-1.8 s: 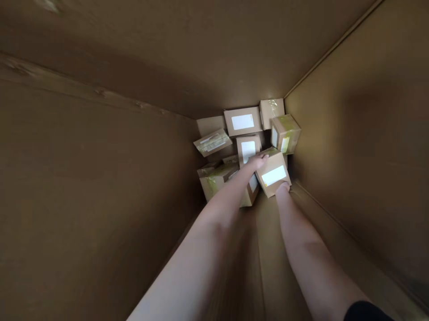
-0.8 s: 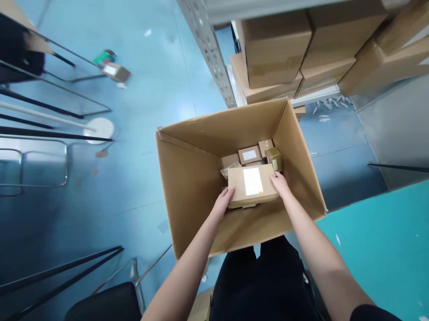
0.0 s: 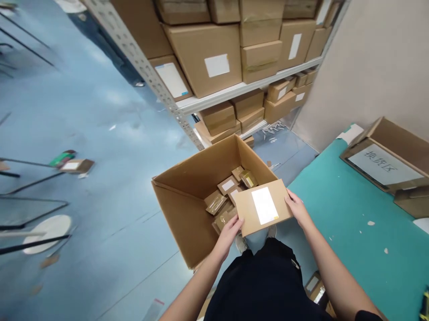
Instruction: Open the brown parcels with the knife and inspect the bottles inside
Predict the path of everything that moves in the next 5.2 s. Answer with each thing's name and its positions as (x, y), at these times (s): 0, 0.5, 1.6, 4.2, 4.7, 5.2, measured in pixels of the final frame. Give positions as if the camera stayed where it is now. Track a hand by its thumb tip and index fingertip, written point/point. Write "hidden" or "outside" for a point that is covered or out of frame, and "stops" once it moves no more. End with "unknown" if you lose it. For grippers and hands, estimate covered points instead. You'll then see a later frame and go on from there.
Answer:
wide brown parcel with white label: (263, 207) (314, 195) (326, 182) hidden (326, 182) (326, 182)
small brown parcel with white label: (239, 211) (239, 211) (239, 211) (241, 211) (234, 204) (238, 200)
left hand: (244, 217)/(246, 212) (312, 203)/(307, 200) (300, 203)/(296, 198) (235, 211)/(228, 217) (217, 207)/(216, 210) unknown
right hand: (285, 196)/(282, 189) (333, 186)/(330, 181) (331, 171)/(328, 165) unknown

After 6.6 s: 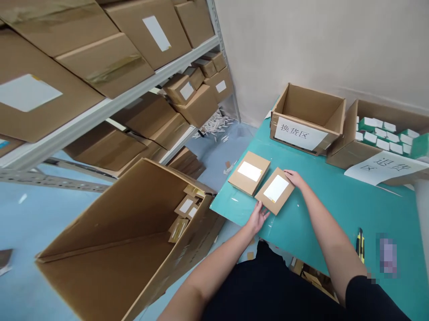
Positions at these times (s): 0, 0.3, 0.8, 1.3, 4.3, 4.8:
brown parcel with yellow tape: (189, 244) (189, 244) (189, 244) (189, 244) (200, 241) (184, 242)
left hand: (261, 201)/(263, 198) (265, 200)/(261, 196) (266, 207)/(263, 201) (180, 246)/(187, 237) unknown
right hand: (283, 173)/(281, 172) (280, 169)/(278, 169) (285, 167)/(283, 165) (223, 215)/(223, 209) (203, 233)/(203, 237) (189, 229)/(190, 234)

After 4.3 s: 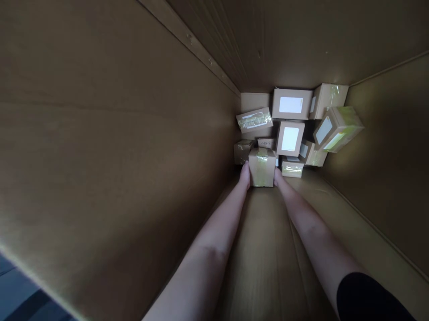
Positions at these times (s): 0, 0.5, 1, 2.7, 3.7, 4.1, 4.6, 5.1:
brown parcel with yellow tape: (262, 168) (267, 173) (359, 281) hidden outside outside outside outside
right hand: (271, 162)/(267, 166) (283, 167)/(277, 171) (378, 259)/(351, 248) unknown

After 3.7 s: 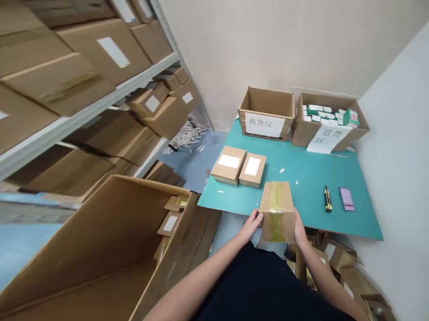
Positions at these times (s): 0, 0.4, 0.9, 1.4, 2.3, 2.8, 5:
brown parcel with yellow tape: (278, 211) (284, 195) (281, 180) (272, 177) (273, 178) (273, 178) (292, 181)
left hand: (262, 214)/(265, 212) (268, 190)/(274, 194) (264, 186)/(269, 187) (254, 191)/(261, 191) (265, 196)/(265, 195) (268, 192)/(267, 193) (271, 172)/(272, 176)
right hand: (293, 211)/(288, 206) (299, 197)/(295, 194) (289, 182)/(288, 178) (283, 189)/(280, 183) (335, 203)/(342, 202) (317, 189)/(314, 185) (316, 183)/(310, 181)

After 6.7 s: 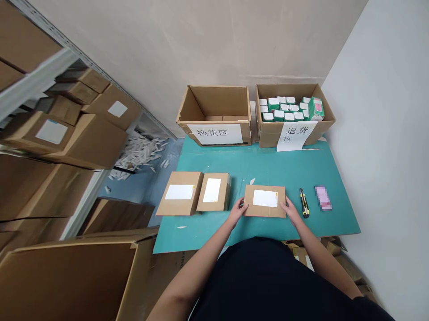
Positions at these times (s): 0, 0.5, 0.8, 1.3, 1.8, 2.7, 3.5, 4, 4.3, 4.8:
brown parcel with yellow tape: (265, 201) (264, 202) (264, 208) (270, 209) (272, 200) (265, 194) (275, 191) (282, 189) (281, 191) (263, 199)
left hand: (249, 203)/(247, 197) (246, 216)/(245, 201) (242, 210)/(241, 204) (249, 207)/(248, 203) (251, 207)/(252, 199) (242, 203)/(244, 205) (245, 199)/(247, 198) (249, 199)/(250, 198) (261, 198)/(261, 196) (245, 205)/(241, 203)
right hand: (280, 202)/(281, 193) (287, 197)/(286, 193) (281, 207)/(283, 196) (292, 206)/(290, 199) (277, 206)/(274, 198) (280, 195)/(282, 188) (292, 190)/(286, 186) (294, 187)/(297, 182) (303, 186)/(301, 183) (293, 197)/(292, 195)

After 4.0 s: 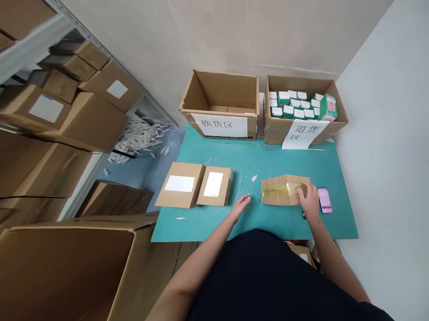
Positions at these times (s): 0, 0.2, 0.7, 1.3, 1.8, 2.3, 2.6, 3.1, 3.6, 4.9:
brown parcel with yellow tape: (285, 190) (284, 191) (264, 197) (264, 195) stops
yellow and black utility knife: (304, 215) (304, 215) (304, 215) (311, 199) (253, 206) (231, 201) (230, 198) (229, 198) (237, 198) (265, 200)
left hand: (251, 197)/(251, 195) (262, 197)/(262, 194) (246, 203)/(242, 200) (247, 201)/(244, 198) (249, 200)/(247, 196) stops
right hand: (298, 189)/(301, 184) (307, 188)/(304, 185) (294, 198)/(294, 195) (300, 199)/(304, 199) (273, 199)/(264, 191) (270, 198)/(259, 193) (270, 197)/(259, 193) (271, 197)/(258, 193) (273, 196)/(259, 194) (295, 197)/(277, 196)

